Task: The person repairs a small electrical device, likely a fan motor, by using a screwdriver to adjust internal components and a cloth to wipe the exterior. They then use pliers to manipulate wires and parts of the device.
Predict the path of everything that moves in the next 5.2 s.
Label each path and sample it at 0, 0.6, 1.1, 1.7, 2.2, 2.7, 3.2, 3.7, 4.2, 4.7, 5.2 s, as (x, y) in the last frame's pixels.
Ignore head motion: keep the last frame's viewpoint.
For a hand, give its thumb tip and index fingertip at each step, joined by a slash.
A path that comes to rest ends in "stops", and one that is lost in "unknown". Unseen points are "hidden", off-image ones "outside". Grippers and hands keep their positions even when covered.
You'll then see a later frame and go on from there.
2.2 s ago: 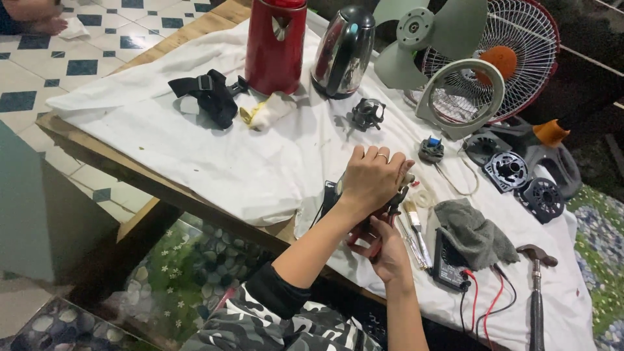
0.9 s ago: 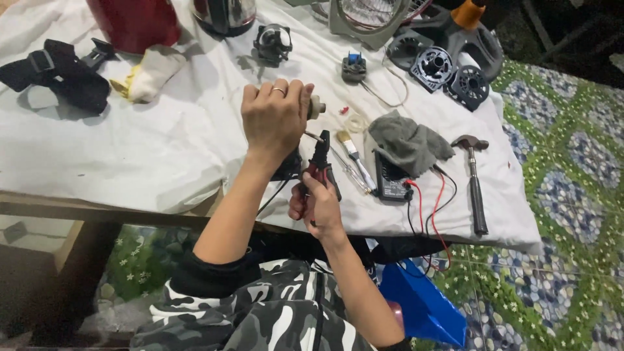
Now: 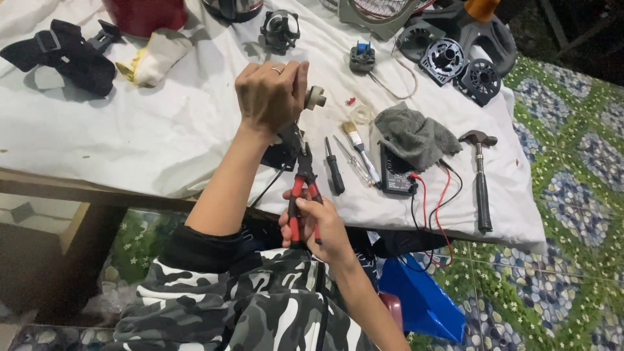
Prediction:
red and black pliers: (305, 187) (305, 201) (351, 173) (357, 178) (357, 178) (357, 178) (340, 167) (348, 164) (337, 171) (331, 176) (322, 171)
black fan motor housing with beige neck and wires: (288, 137) (280, 137) (269, 99) (269, 99) (269, 99) (269, 99) (269, 99) (269, 99) (267, 110) stops
left hand: (305, 63)/(295, 82) (309, 70)/(295, 82) (303, 129)/(304, 132) (316, 129)/(313, 127) (315, 132)/(314, 131) (312, 136)/(314, 135) (295, 145)/(299, 142) (288, 135)/(295, 129) (303, 122)/(300, 128) (309, 134)/(301, 132) (310, 133)/(303, 132)
right hand: (298, 200)/(285, 198) (301, 216)/(307, 202) (343, 189)/(365, 171) (311, 147)/(325, 135) (326, 139)/(320, 139) (320, 149)/(318, 149) (339, 189)/(354, 174) (357, 180)/(363, 178) (342, 188)/(353, 182) (338, 195)/(346, 196) (327, 187)/(341, 186)

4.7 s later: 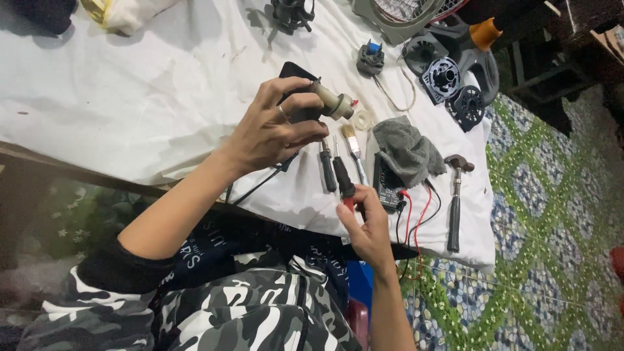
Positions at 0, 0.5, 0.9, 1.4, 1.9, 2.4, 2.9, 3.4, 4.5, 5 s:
red and black pliers: (347, 192) (340, 185) (339, 185) (310, 211) (319, 231) (319, 237) (312, 235) (328, 223) (347, 207) (351, 207)
black fan motor housing with beige neck and wires: (297, 109) (295, 107) (294, 109) (290, 136) (303, 149) (296, 150) (294, 148) (294, 145) (304, 140) (310, 136)
left hand: (324, 138)/(316, 133) (324, 136)/(317, 133) (325, 135)/(331, 120) (358, 99)/(334, 96) (352, 93)/(339, 98) (350, 95)/(338, 100) (349, 94)/(337, 102) (353, 93)/(336, 101) (352, 88)/(335, 99) (350, 84)/(334, 97)
right hand: (340, 207)/(347, 208) (329, 196)/(344, 197) (334, 195)/(343, 193) (311, 209)/(297, 218) (311, 218)/(302, 222) (317, 225)/(305, 225) (309, 221)/(302, 234) (318, 216)/(306, 220) (324, 199)/(327, 209) (323, 200)/(328, 208)

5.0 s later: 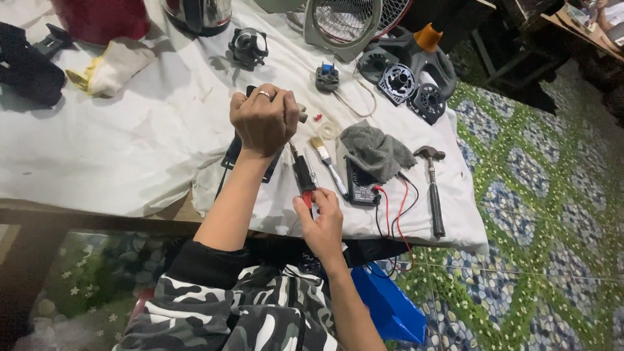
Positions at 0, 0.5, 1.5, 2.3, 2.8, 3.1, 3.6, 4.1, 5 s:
red and black pliers: (307, 192) (308, 190) (303, 193) (282, 202) (286, 295) (351, 198) (331, 185) (331, 189) (316, 194)
black fan motor housing with beige neck and wires: (258, 138) (259, 139) (257, 140) (255, 137) (245, 118) (227, 120) (252, 133) (268, 146) (264, 148)
left hand: (290, 94)/(283, 108) (291, 94)/(284, 105) (291, 95)/(284, 107) (291, 92)/(283, 103) (232, 42)/(230, 51) (167, 53)/(181, 66) (251, 70)/(246, 90) (301, 98)/(287, 110) (304, 103)/(291, 117)
right hand: (295, 199)/(302, 206) (297, 191)/(301, 201) (292, 196)/(296, 201) (286, 205)/(278, 223) (302, 287)/(306, 279) (344, 206)/(345, 222) (323, 190)/(333, 195) (325, 195)/(332, 205) (312, 204)/(318, 210)

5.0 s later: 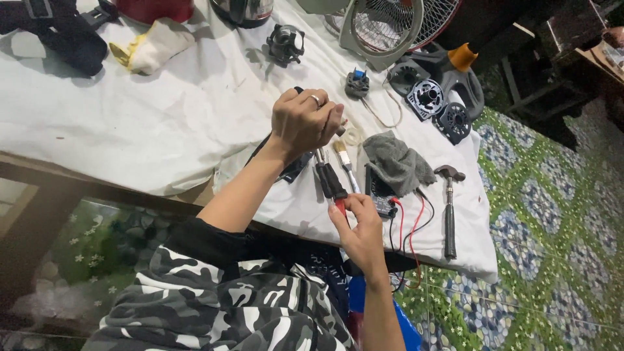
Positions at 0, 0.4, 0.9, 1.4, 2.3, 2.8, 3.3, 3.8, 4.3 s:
red and black pliers: (337, 197) (338, 196) (337, 194) (337, 193) (316, 218) (320, 221) (361, 226) (348, 179) hidden
black fan motor housing with beige neck and wires: (294, 144) (294, 144) (293, 143) (293, 143) (293, 147) (295, 149) (305, 141) (305, 136) (300, 133)
left hand: (341, 105)/(325, 117) (342, 104)/(325, 116) (341, 103)/(325, 115) (341, 103)/(324, 114) (344, 118)/(330, 123) (351, 125)/(335, 129) (352, 102)/(340, 110) stops
right hand: (332, 207)/(337, 213) (330, 203)/(335, 210) (328, 201)/(337, 205) (328, 198)/(335, 204) (312, 225)/(302, 236) (314, 231)/(307, 244) (358, 232)/(352, 241) (344, 187)/(355, 189) (335, 161)/(334, 152)

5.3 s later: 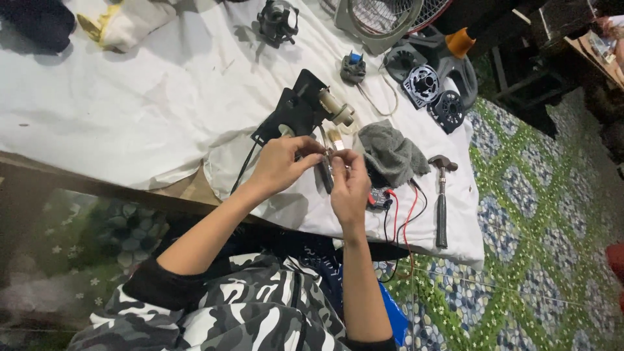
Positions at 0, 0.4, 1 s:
black fan motor housing with beige neck and wires: (296, 112) (296, 112) (275, 122)
left hand: (322, 153)/(324, 147) (331, 131)/(334, 59) (318, 115)/(298, 80)
right hand: (338, 158)/(338, 153) (344, 192)/(354, 177) (346, 190)/(354, 189)

